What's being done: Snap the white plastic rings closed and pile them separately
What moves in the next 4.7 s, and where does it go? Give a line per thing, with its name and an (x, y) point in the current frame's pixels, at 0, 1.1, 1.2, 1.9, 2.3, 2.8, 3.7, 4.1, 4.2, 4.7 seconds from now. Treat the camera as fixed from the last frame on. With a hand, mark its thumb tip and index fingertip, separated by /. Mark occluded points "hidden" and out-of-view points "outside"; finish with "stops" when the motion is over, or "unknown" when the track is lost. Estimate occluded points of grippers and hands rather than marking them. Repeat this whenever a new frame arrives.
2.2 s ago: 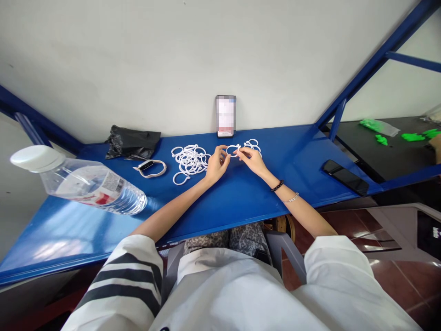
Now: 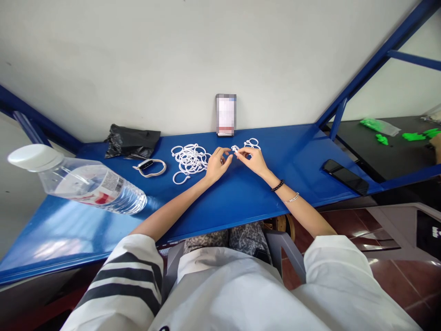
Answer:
white plastic snap ring: (234, 151) (236, 154) (237, 153) (237, 153) (236, 153) (238, 151) (234, 157) (234, 157) stops
left hand: (233, 155)/(232, 152) (231, 154)/(232, 154) (231, 154)/(232, 153) (229, 154)/(231, 153) (227, 154)/(229, 157) (232, 155)/(231, 151) (232, 153)/(231, 158) (235, 155)/(232, 161) (236, 156)/(233, 160) (236, 158)/(234, 164)
right hand: (235, 154)/(235, 156) (233, 159)/(232, 146) (233, 158)/(232, 143) (233, 158)/(231, 146) (232, 160)/(231, 147) (233, 157)/(233, 144) (234, 154)/(232, 155) (237, 152)/(236, 158) (238, 152)/(239, 159) (237, 158)/(243, 164)

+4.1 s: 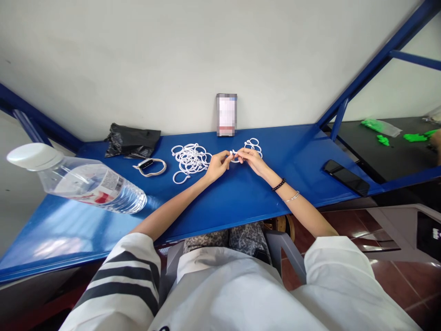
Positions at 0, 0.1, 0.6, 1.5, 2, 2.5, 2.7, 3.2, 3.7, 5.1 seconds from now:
left hand: (235, 155)/(233, 161) (236, 156)/(234, 160) (236, 158)/(234, 164) (236, 162)/(234, 169) (236, 163)/(234, 169) (237, 163)/(233, 170) (237, 163)/(233, 170) (237, 163)/(232, 170) (234, 153)/(235, 158) (231, 155)/(232, 154)
right hand: (237, 152)/(237, 157) (238, 152)/(239, 159) (238, 158)/(243, 164) (237, 162)/(238, 169) (236, 163)/(239, 170) (236, 163)/(241, 171) (236, 163)/(241, 171) (235, 163)/(241, 170) (237, 155)/(237, 161) (233, 159)/(233, 146)

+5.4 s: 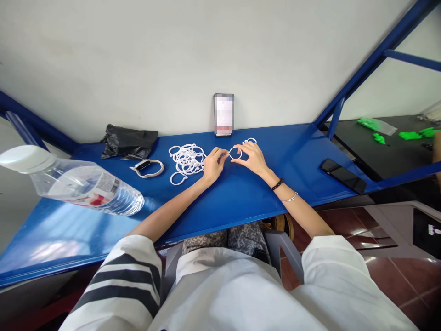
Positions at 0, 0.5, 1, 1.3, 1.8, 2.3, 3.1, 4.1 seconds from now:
left hand: (227, 154)/(229, 154) (228, 153)/(228, 154) (229, 153)/(228, 153) (232, 155)/(231, 156) (232, 155)/(230, 157) (230, 157)/(231, 160) (234, 158)/(231, 158) (234, 159)/(228, 145)
right hand: (230, 160)/(232, 149) (230, 160)/(232, 151) (231, 160)/(233, 150) (231, 158)/(232, 145) (231, 159)/(228, 150) (230, 158)/(235, 165) (237, 150)/(230, 148) (236, 151)/(235, 149)

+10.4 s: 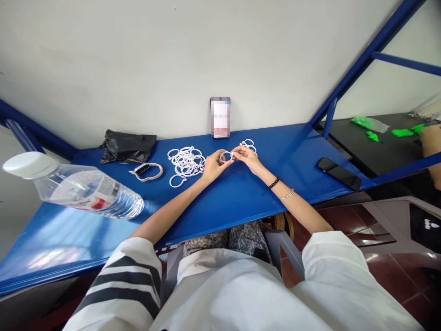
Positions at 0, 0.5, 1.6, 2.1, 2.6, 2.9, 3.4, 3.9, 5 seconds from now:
left hand: (234, 160)/(228, 154) (234, 161)/(229, 155) (234, 164)/(229, 152) (234, 161)/(230, 151) (232, 160)/(229, 158) (231, 159)/(229, 160) (228, 157)/(228, 160) stops

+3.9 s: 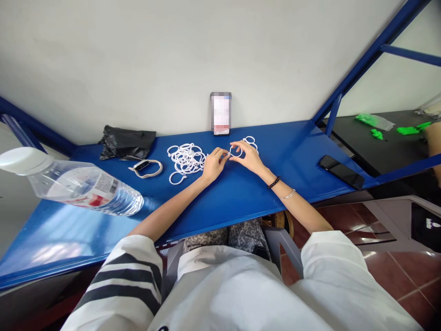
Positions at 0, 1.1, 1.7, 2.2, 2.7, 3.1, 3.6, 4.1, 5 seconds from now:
white plastic snap ring: (235, 151) (233, 154) (232, 154) (231, 155) (231, 152) (229, 151) (227, 153) (226, 156) (228, 158)
left hand: (229, 155)/(229, 155) (225, 155)/(228, 158) (228, 154)/(228, 155) (235, 160)/(231, 158) (231, 156)/(230, 158) (231, 155)/(229, 155) (233, 158)/(227, 149) (234, 160)/(227, 149) (237, 162)/(232, 156)
right hand: (229, 157)/(228, 145) (230, 158)/(225, 149) (228, 158)/(227, 152) (233, 151)/(229, 150) (236, 146)/(231, 146) (235, 147)/(234, 147) (234, 150)/(231, 149) stops

